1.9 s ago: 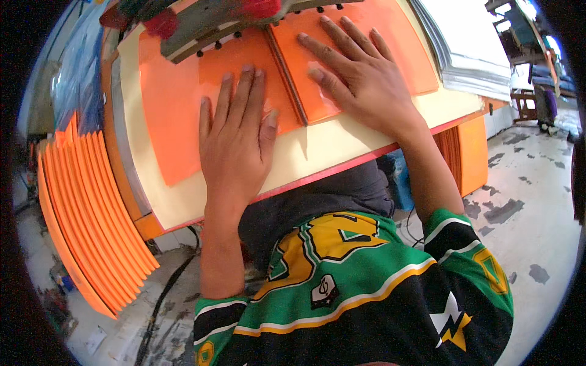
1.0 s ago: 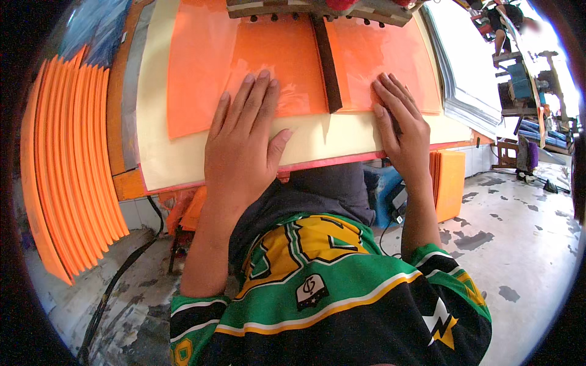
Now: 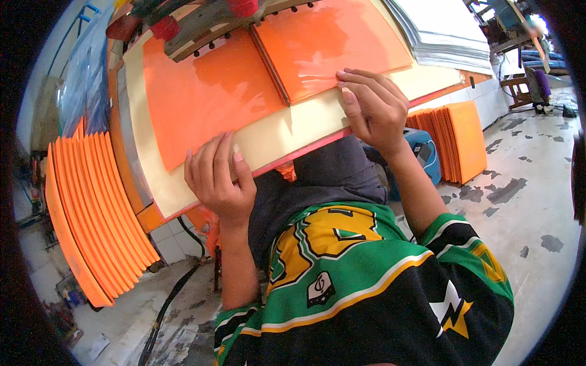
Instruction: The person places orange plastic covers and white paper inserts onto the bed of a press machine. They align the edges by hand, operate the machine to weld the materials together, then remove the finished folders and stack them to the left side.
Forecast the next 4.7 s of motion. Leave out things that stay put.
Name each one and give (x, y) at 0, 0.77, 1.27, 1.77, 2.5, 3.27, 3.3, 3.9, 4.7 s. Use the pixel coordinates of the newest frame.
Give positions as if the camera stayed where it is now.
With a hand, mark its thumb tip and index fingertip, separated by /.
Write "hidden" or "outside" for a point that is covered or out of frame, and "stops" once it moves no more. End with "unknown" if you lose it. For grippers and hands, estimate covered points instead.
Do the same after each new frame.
white translucent insert sheets: (440, 20) (440, 20) (440, 20) (440, 20) (440, 20) outside outside outside (434, 4)
right hand: (349, 88)/(347, 85) (350, 88)/(347, 86) (348, 86)/(348, 86) (350, 85)/(350, 84) (423, 23)/(427, 15) (441, 44)/(439, 35) (442, 43)/(440, 35) (478, 71)/(471, 71) (499, 56)/(497, 49)

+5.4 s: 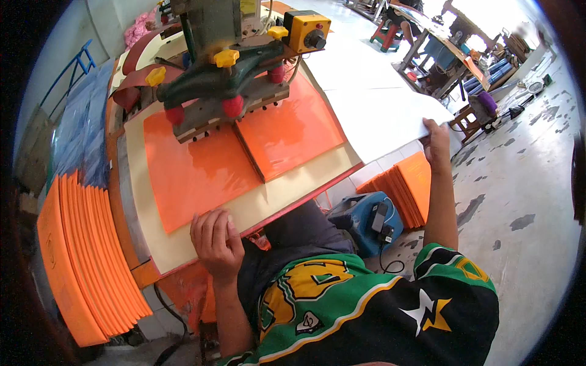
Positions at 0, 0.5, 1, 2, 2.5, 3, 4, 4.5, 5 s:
white translucent insert sheets: (366, 91) (342, 120) (347, 145) (359, 150) (359, 186) (312, 248) (296, 236) (282, 267) (280, 229)
left hand: (228, 223)/(225, 214) (333, 217)/(360, 198) (337, 211)/(349, 210) (336, 221)/(342, 212) (280, 256)/(275, 243) (194, 319)/(188, 298) (191, 297)/(188, 287) (192, 323)/(201, 306) (165, 295)/(173, 290)
right hand: (426, 118)/(425, 113) (434, 184)/(421, 168) (390, 92)/(391, 84) (430, 111)/(426, 98) (470, 158)/(462, 142) (450, 169)/(445, 160) (407, 169)/(405, 165) (405, 192)/(407, 188) (403, 151)/(398, 153)

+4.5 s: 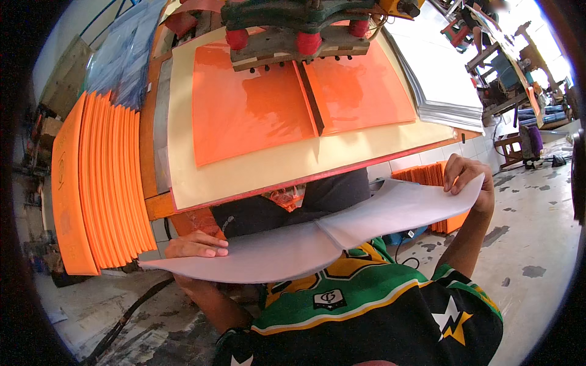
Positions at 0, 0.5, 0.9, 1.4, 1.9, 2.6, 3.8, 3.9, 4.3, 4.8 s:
white translucent insert sheets: (325, 236) (335, 192) (327, 186) (329, 179) (320, 144) (312, 114) (309, 91) (309, 93) (309, 95) (310, 97)
left hand: (198, 271)/(211, 253) (175, 234)/(185, 230) (205, 209)/(211, 209) (210, 191)/(212, 205) (205, 130)/(198, 145) (200, 91)/(197, 102) (201, 78)/(194, 88) stops
right hand: (456, 194)/(458, 191) (464, 152)/(457, 152) (428, 148)/(428, 159) (425, 136)/(422, 146) (407, 82)/(408, 91) (392, 54)/(388, 49) (387, 61)/(389, 53) (387, 63)/(389, 56) (390, 66)/(389, 61) (389, 66)/(388, 61)

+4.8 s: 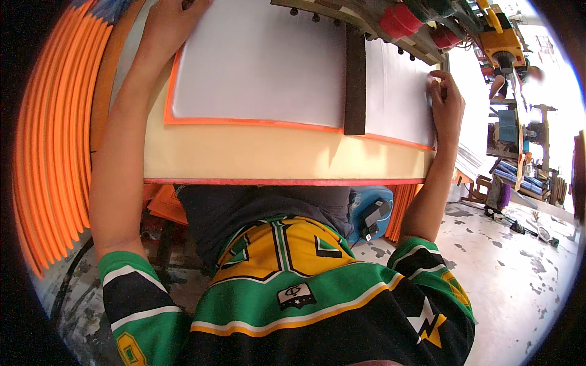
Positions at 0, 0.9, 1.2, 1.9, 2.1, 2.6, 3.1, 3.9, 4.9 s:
open orange plastic cover: (307, 126) (307, 126) (307, 126) (307, 126) (307, 126) (307, 126) (308, 122) (309, 114) (325, 122)
white translucent insert sheets: (339, 71) (329, 63) (316, 66) (332, 73) (327, 71) (323, 67) (317, 71) (323, 62) (337, 67)
left hand: outside/(195, 9) (212, 2)/(197, 14) (219, 6)/(203, 15) (224, 2)/(206, 10) (222, 2)/(204, 11) (221, 2)/(204, 10) (225, 5)/(206, 13) (203, 22)/(185, 37) (169, 71)/(153, 90)
right hand: (432, 81)/(433, 75) (436, 86)/(435, 79) (437, 99)/(437, 95) (452, 124)/(456, 119) (452, 124)/(457, 118) (451, 120)/(454, 113) (444, 118)/(445, 109) (427, 105)/(426, 94) (429, 118)/(432, 110)

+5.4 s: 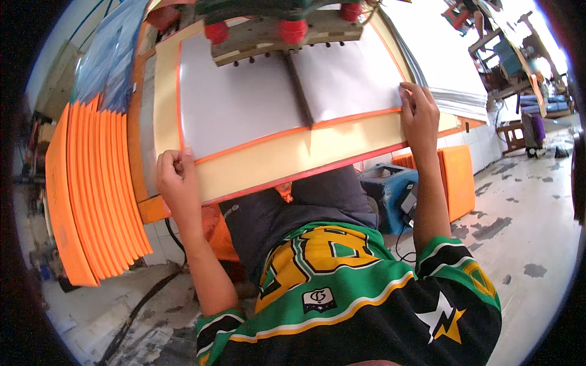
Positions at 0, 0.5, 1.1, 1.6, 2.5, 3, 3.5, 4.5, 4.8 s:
open orange plastic cover: (298, 130) (265, 141) stops

